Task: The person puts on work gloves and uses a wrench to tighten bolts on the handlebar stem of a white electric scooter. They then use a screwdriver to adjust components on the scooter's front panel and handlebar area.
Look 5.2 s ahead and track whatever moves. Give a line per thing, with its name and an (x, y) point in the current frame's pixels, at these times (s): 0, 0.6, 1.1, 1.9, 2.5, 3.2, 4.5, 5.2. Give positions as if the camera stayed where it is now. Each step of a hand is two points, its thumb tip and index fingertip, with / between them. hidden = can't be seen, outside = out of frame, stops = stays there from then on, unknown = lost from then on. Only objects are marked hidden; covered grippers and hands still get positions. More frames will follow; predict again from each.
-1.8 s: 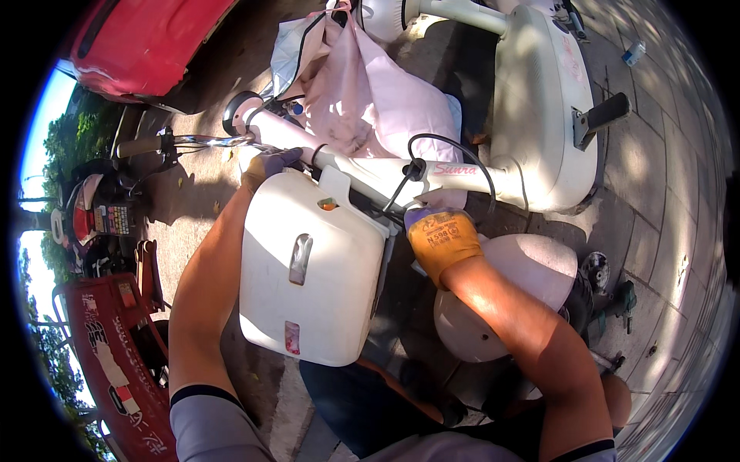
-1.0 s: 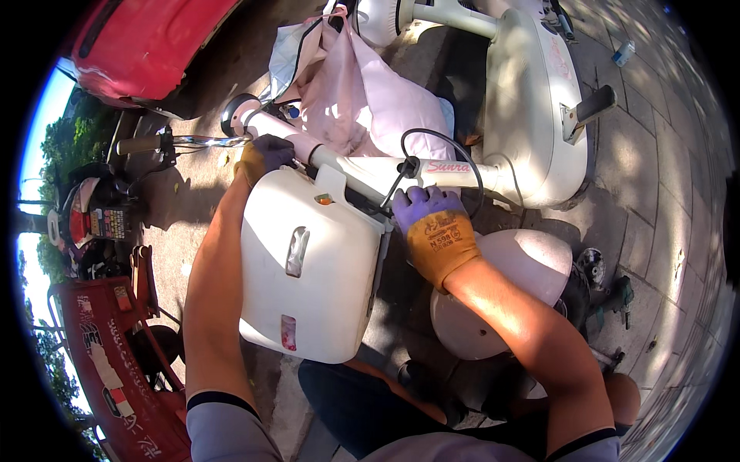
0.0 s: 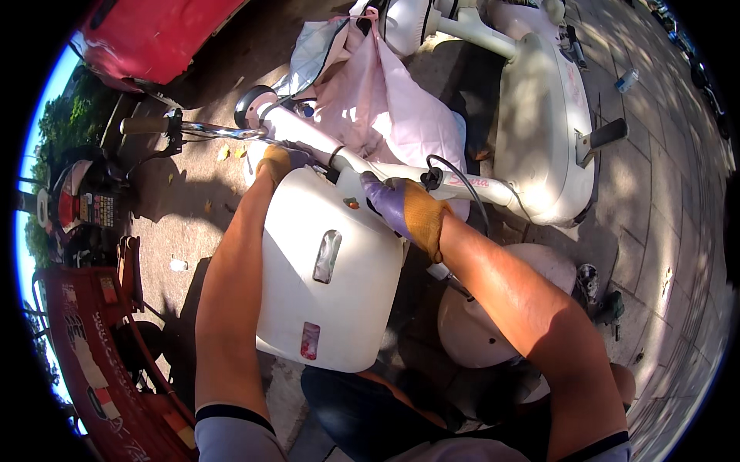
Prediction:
black brake cable: (460, 174) (471, 173) (470, 169) (475, 168) (476, 158) (455, 153) (460, 170) (435, 172)
left hand: (306, 167)/(312, 160) (295, 163)/(305, 156) (306, 171)/(313, 162) (282, 136)/(281, 142) (292, 157)/(302, 160) (294, 138)/(302, 145) (307, 179)/(306, 169) (312, 171)/(305, 154)
right hand: (358, 177)/(367, 199) (421, 221)/(419, 207) (435, 231)/(422, 196) (449, 258)/(446, 252) (446, 247)/(441, 244) (432, 244)/(424, 235) (405, 220)/(399, 209) (395, 209)/(389, 195)

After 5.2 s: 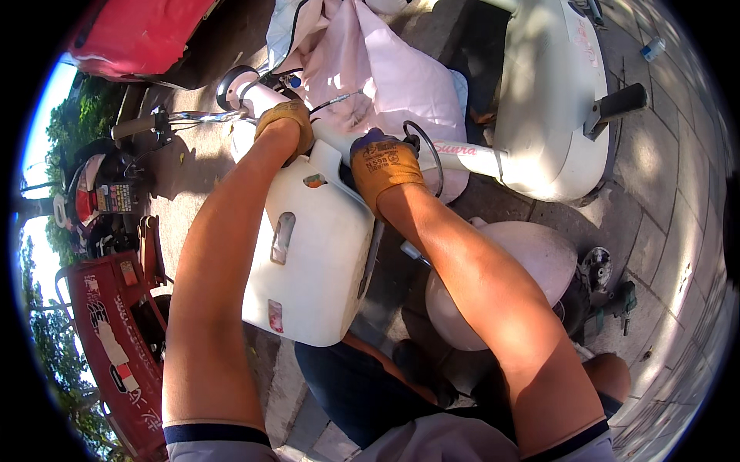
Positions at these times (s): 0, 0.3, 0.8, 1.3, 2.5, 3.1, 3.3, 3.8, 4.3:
black brake cable: (425, 137) (422, 134) (415, 146) (394, 143) (351, 114) (359, 97) (365, 106) (333, 119) (350, 74)
left hand: (299, 143)/(293, 127) (296, 144)/(295, 128) (249, 109)/(256, 116) (260, 101)/(263, 107) (329, 218)/(284, 183) (358, 223)/(315, 178) (359, 222)/(314, 178) (361, 227)/(313, 183) (369, 222)/(320, 182)
right hand: (377, 179)/(372, 165) (381, 182)/(372, 167) (378, 234)/(374, 219) (395, 204)/(393, 217) (385, 212)/(373, 202) (399, 178)/(398, 206) (407, 181)/(407, 209) (402, 206)/(393, 215) (378, 135)/(367, 162)

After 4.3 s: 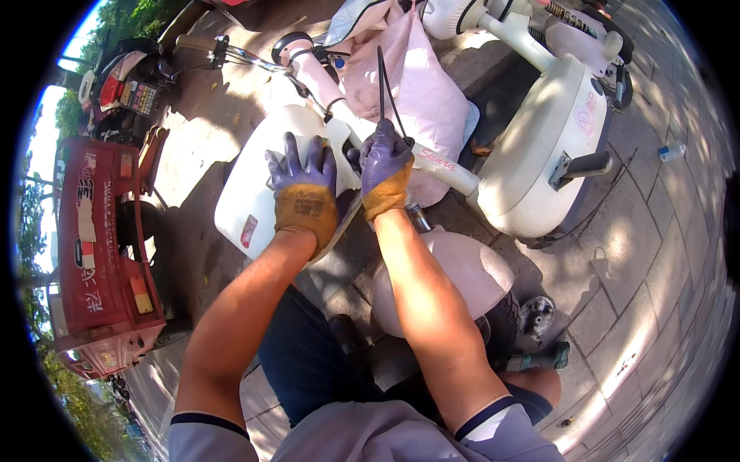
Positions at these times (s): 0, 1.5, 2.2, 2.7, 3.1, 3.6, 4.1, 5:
black brake cable: (382, 75) (434, 72) (496, 130) (475, 128) (469, 129) (454, 150) (444, 184) (431, 181)
left hand: (351, 190)/(327, 146) (302, 108)/(297, 104) (325, 122)/(329, 120) (320, 123)/(326, 117) (316, 122)/(324, 112) (313, 122)/(321, 112) (312, 119)/(322, 109) (292, 107)/(299, 98)
right hand: (384, 127)/(367, 144) (380, 166)/(389, 149) (392, 206)/(395, 201) (394, 208)/(398, 206) (379, 191)/(380, 190) (403, 226)/(407, 217) (404, 252)/(401, 228) (393, 253)/(390, 228)

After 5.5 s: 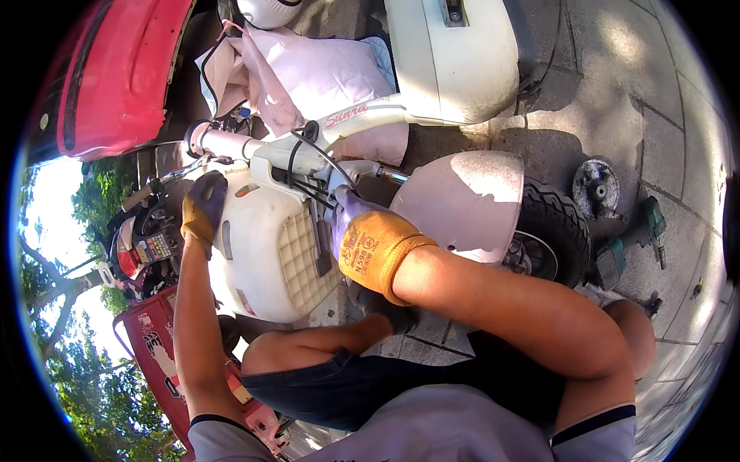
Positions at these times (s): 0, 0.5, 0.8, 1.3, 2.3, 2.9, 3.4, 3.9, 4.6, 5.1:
black brake cable: (327, 159) (269, 172) (283, 178) (283, 228) (285, 215) (282, 217) (281, 217) (263, 242) (251, 250) (213, 279)
left hand: (222, 185)/(218, 179) (209, 155)/(223, 148) (263, 131)/(271, 112) (263, 170)/(276, 151) (274, 155)/(285, 138) (246, 152)/(257, 138) (272, 140)/(272, 137) (245, 159)/(259, 153) (258, 161)/(262, 153) (179, 196)/(186, 192)
right hand: (363, 256)/(358, 241) (371, 292)/(363, 282) (378, 287)/(375, 279) (396, 280)/(379, 271) (392, 213)/(389, 198) outside (580, 74)/(560, 58) (568, 106)/(567, 102) (659, 190)/(655, 187) (581, 121)/(576, 111)

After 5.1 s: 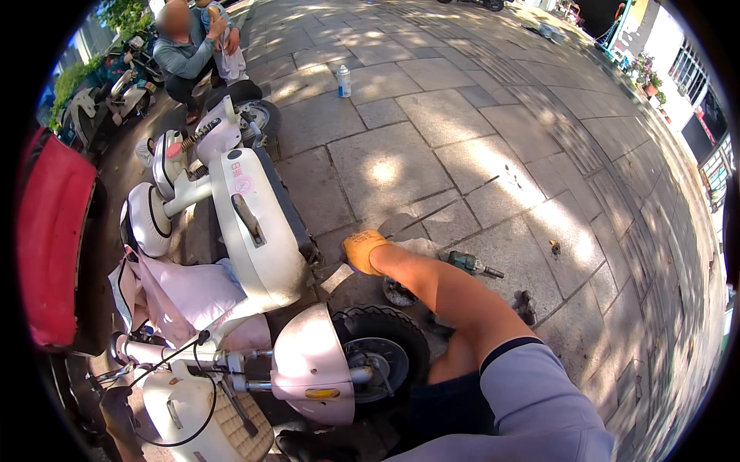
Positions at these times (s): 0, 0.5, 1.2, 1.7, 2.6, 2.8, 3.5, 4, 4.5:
black brake cable: (173, 445) (191, 453) outside (233, 461) (221, 450) outside (282, 445) stops
left hand: (122, 393)/(126, 390) (164, 384)/(165, 385) (99, 429)/(107, 429) (144, 390)/(146, 395) (117, 383)/(119, 383) (112, 353)/(100, 349) (296, 284)/(303, 260) (295, 273)/(297, 265) (297, 274)/(300, 264)
right hand: (356, 255)/(352, 252) (440, 230)/(436, 230) (341, 269)/(343, 266) (348, 261)/(349, 259) (330, 265)/(332, 263) (336, 263)/(338, 262) (325, 272)/(330, 267) (321, 269)/(321, 267) (320, 271)/(320, 270)

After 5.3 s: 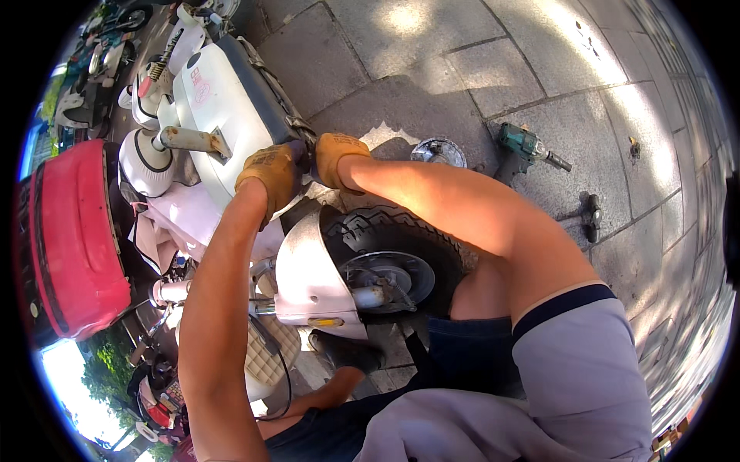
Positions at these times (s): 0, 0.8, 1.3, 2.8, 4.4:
black brake cable: (288, 387) (283, 415) (301, 415) outside (234, 358)
left hand: (290, 172)/(300, 156) (197, 300)/(188, 292) (196, 302)/(198, 290) (184, 431)/(186, 430) outside/(307, 456)
right hand: (321, 165)/(325, 162) (327, 157)/(339, 156) (327, 159)/(342, 149) (565, 387)/(566, 383) (313, 450)/(287, 419)

